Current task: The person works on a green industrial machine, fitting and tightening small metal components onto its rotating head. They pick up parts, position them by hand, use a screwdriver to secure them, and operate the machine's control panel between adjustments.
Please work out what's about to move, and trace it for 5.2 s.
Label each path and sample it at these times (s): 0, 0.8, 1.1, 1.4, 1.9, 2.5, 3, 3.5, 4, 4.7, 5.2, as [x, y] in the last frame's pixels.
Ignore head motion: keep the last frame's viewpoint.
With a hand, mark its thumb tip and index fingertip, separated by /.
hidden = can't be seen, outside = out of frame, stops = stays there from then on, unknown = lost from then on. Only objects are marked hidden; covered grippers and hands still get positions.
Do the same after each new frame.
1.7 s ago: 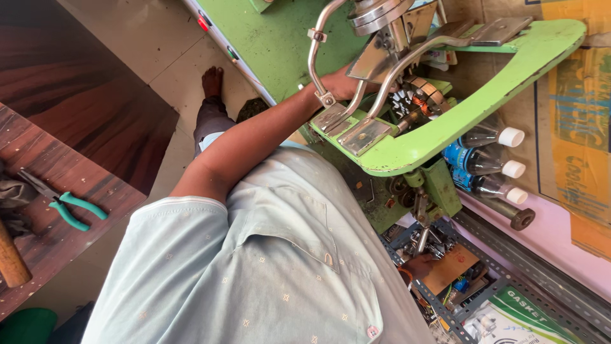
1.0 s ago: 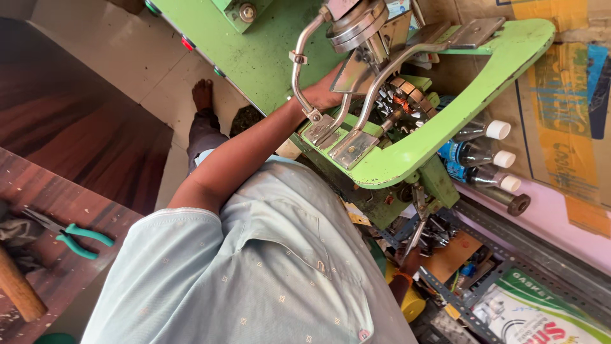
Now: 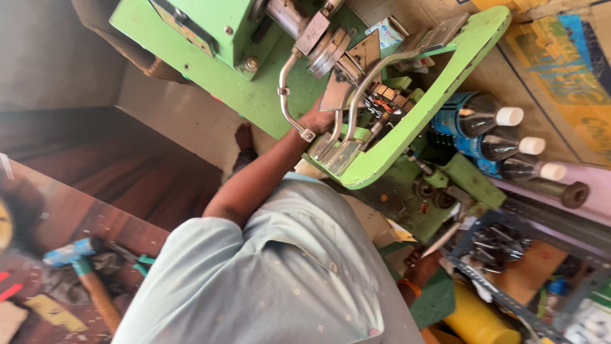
round slotted motor stator with shaft: [386, 101] [379, 100] [395, 117] [388, 125] [389, 98] [394, 95] [396, 95] [396, 84] [397, 69] [377, 65] [365, 63]
rotating head with curved steel winding arm: [284, 91] [284, 91] [284, 91] [284, 91] [289, 84] [294, 77] [290, 63] [294, 57] [298, 52] hidden hidden
left hand: [364, 98]/[361, 87] [321, 123]/[329, 115] [369, 120]/[405, 80] [375, 135]/[413, 80] [351, 124]/[365, 74] [312, 127]/[333, 112] [298, 90]/[302, 76] [334, 51]/[333, 42] [215, 108]/[225, 100] [204, 123]/[207, 105] [182, 163]/[182, 142]
right hand: [448, 255]/[447, 257] [443, 114]/[425, 81] [431, 118]/[427, 87] [417, 135]/[417, 110] [437, 121]/[419, 90] [406, 83]/[401, 74] [384, 86]/[403, 79] [389, 85]/[404, 73] [394, 78]/[405, 69] [381, 73]/[384, 63] [385, 66]/[384, 55]

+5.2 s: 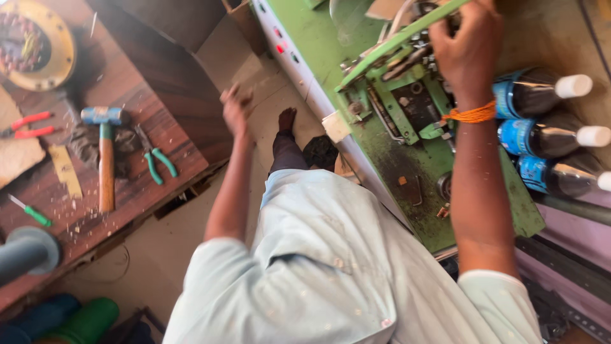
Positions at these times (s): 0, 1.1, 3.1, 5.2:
round slotted motor stator with shaft: [427, 19] [434, 35] hidden [452, 72]
left hand: [225, 79]/[233, 67] [242, 96]/[235, 90] [423, 16]/outside [339, 96]/[326, 73]
right hand: [446, 26]/[448, 15] [441, 25]/[438, 16] [456, 288]/[450, 283] [564, 248]/[547, 245]

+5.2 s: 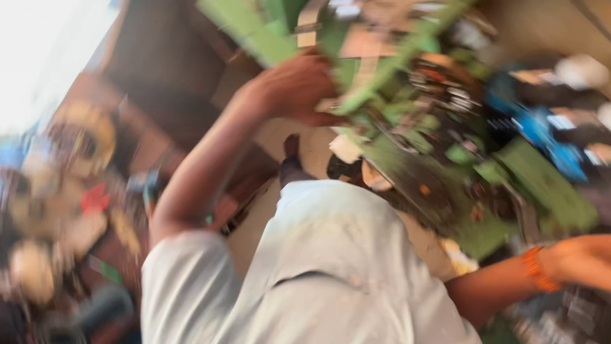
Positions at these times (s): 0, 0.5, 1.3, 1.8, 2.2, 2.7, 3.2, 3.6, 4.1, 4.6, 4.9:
steel scissors: hidden hidden [140, 180] [140, 180] [192, 176] [281, 170] [465, 182] [513, 196] [498, 139] [495, 114] [487, 100]
left hand: [338, 126]/[323, 106] [339, 115]/[337, 106] [152, 202]/[151, 201] [144, 183]/[132, 188] [133, 194]/[119, 196] [255, 181]/[258, 172] [416, 131]/[414, 82] [427, 123]/[427, 75] [424, 106]/[430, 74] [430, 107]/[438, 89] [437, 109]/[447, 96]
right hand: outside/[609, 233] [407, 124]/[404, 132] [324, 103]/[335, 113] [288, 120]/[295, 127] [288, 121]/[289, 128] [273, 187]/[270, 160] [456, 197]/[448, 181] [497, 201]/[504, 185] [494, 165]/[495, 142] [528, 149]/[515, 118] [545, 135]/[510, 99]

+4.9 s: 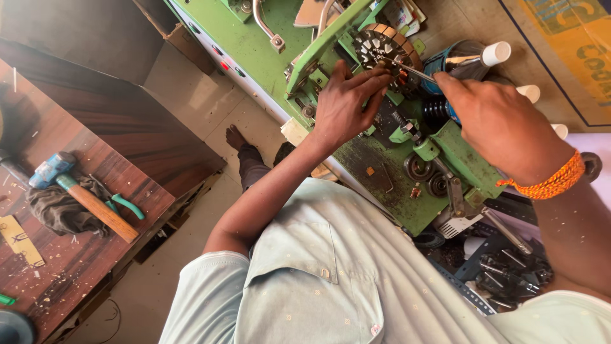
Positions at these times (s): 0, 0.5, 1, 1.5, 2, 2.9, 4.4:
steel scissors: [425, 76] [414, 68] [445, 76] [422, 36] [414, 32] [310, 105] [257, 95]
left hand: [381, 89]/[389, 77] [386, 94]/[395, 80] [385, 95]/[393, 78] [368, 93]/[365, 39] [353, 100]/[327, 46] [297, 132]/[294, 113] outside
right hand: [471, 110]/[443, 76] [466, 99]/[439, 66] [457, 99]/[458, 66] [418, 60]/[406, 59] [404, 59]/[400, 64] [294, 107]/[294, 109] [257, 99]/[262, 91]

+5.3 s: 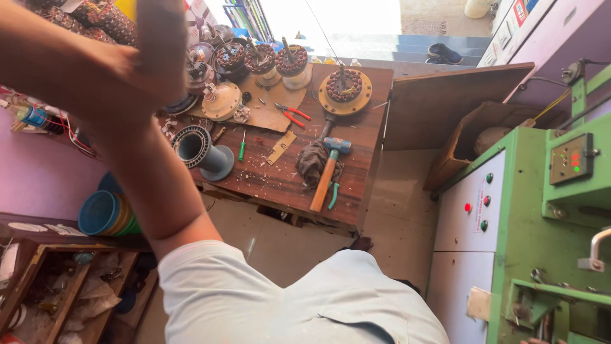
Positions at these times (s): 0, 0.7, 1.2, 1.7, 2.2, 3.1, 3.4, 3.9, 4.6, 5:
steel scissors: [544, 330] outside outside stops
left hand: [106, 12]/outside [460, 272]/[482, 278] [509, 333]/[520, 339] [480, 330]/[486, 328] outside [486, 323]/[481, 310] [489, 250]/[478, 260] [540, 276]/[556, 277] [452, 178]/[457, 182] [465, 212]/[469, 205]
right hand: [516, 302]/[523, 306] outside outside outside outside outside outside outside outside outside

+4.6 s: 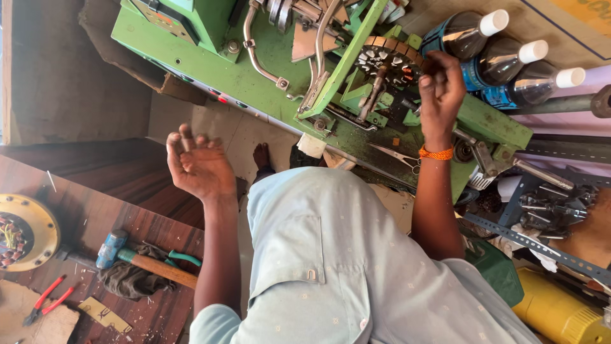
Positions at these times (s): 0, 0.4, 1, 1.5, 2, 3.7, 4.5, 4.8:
round slotted motor stator with shaft: [391, 62] [391, 62] [388, 61] [396, 70] [385, 69] [378, 69] [376, 60] [376, 57]
chrome lever handle: [544, 175] [544, 175] [544, 175] [544, 175] [544, 175] [512, 193] [504, 198] [499, 198]
left hand: [175, 145]/[181, 139] [222, 128]/[214, 122] [332, 74]/[336, 58] [367, 72]/[377, 57] [370, 91]/[363, 60] [337, 75]/[342, 60] [346, 59]/[355, 51] [349, 51]/[357, 43]
right hand: [422, 76]/[431, 54] [411, 58]/[428, 35] [402, 59]/[400, 34] [414, 69]/[407, 43] [412, 71]/[410, 50] [546, 198]/[536, 200] [532, 205]/[525, 220] [519, 211]/[504, 226]

